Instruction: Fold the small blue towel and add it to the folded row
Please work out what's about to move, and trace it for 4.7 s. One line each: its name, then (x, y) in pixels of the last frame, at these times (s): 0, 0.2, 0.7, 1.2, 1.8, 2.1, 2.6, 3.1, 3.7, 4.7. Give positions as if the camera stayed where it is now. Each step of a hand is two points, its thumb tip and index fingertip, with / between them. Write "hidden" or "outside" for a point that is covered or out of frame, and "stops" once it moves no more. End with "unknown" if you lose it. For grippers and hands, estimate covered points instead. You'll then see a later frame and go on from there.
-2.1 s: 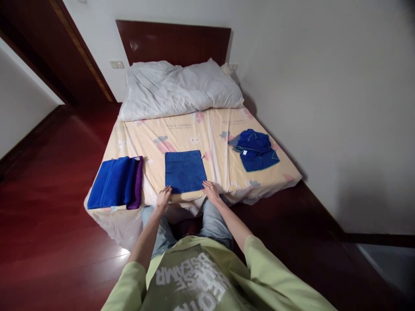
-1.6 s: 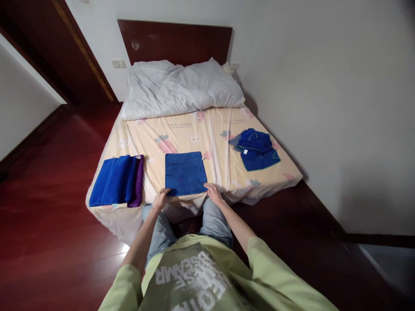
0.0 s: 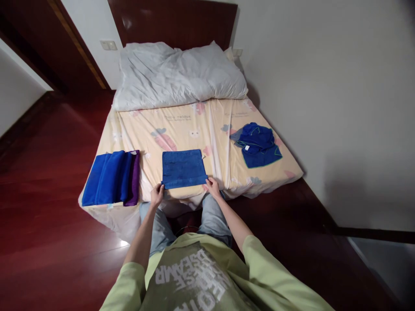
left hand: (164, 185)/(164, 187) (163, 185)/(163, 187) (163, 183)/(164, 186) (164, 184)/(163, 185) (164, 184)/(162, 185) (164, 184)/(163, 186) (164, 184)/(164, 184) (164, 184)/(165, 182) (163, 186)/(167, 181) (168, 190)/(170, 180)

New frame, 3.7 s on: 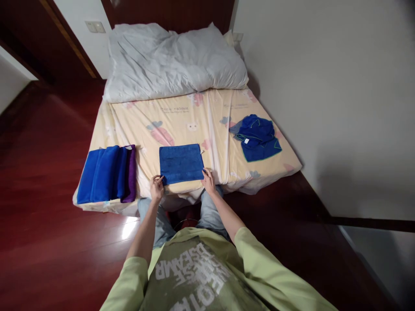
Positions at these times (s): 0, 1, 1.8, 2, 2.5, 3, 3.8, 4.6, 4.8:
left hand: (161, 182)/(164, 176) (166, 185)/(167, 176) (162, 183)/(166, 177) (161, 192)/(166, 184) (161, 183)/(162, 184) (162, 184)/(162, 186) (163, 185)/(161, 186) (163, 185)/(164, 181) (163, 185)/(164, 181)
right hand: (202, 179)/(200, 170) (206, 177)/(202, 170) (207, 177)/(201, 172) (209, 183)/(202, 179) (205, 176)/(204, 177) (205, 175)/(204, 178) (204, 176)/(204, 178) (204, 177)/(202, 177) (205, 178)/(200, 176)

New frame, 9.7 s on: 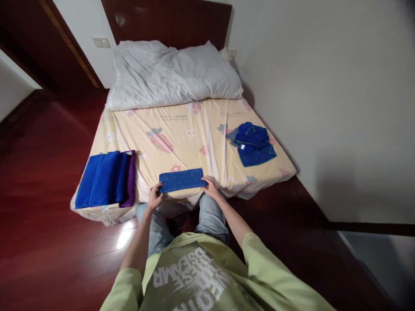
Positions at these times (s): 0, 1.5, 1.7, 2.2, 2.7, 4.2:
small blue towel: (182, 180) (181, 184) (181, 184) (181, 185) (181, 185) (86, 184)
left hand: (163, 193)/(163, 185) (161, 186)/(161, 189) (162, 186)/(160, 187) (161, 188)/(164, 187) (166, 193)/(168, 187) (81, 215)/(86, 205)
right hand: (203, 187)/(200, 180) (202, 180)/(205, 185) (201, 181)/(203, 183) (202, 182)/(200, 181) (197, 188)/(196, 183) (95, 159)/(95, 162)

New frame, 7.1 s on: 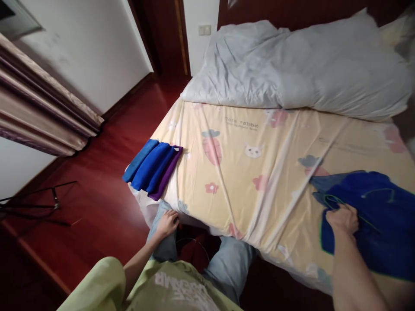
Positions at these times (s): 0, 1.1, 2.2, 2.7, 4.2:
long blue towel with green trim: (363, 207) (230, 285) (220, 279) (204, 291) outside
left hand: (178, 218)/(180, 219) (178, 234)/(179, 216) (165, 231)/(170, 224) (161, 225)/(167, 219) (101, 297)/(113, 294)
right hand: (333, 205)/(334, 200) (181, 226)/(176, 223) (215, 244)/(210, 234) (226, 265)/(218, 253) (208, 254)/(200, 249)

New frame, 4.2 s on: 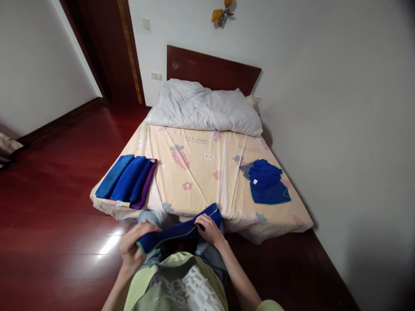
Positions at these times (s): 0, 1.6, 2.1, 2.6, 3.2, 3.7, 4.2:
long blue towel with green trim: (180, 232) (86, 246) (157, 206) (200, 184) (204, 194) (209, 191) (210, 189)
right hand: (199, 226)/(193, 225) (183, 260)/(179, 258) (239, 191)/(240, 190) (272, 180)/(271, 179) (288, 188)/(286, 186) (291, 188)/(290, 187) (295, 188)/(293, 187)

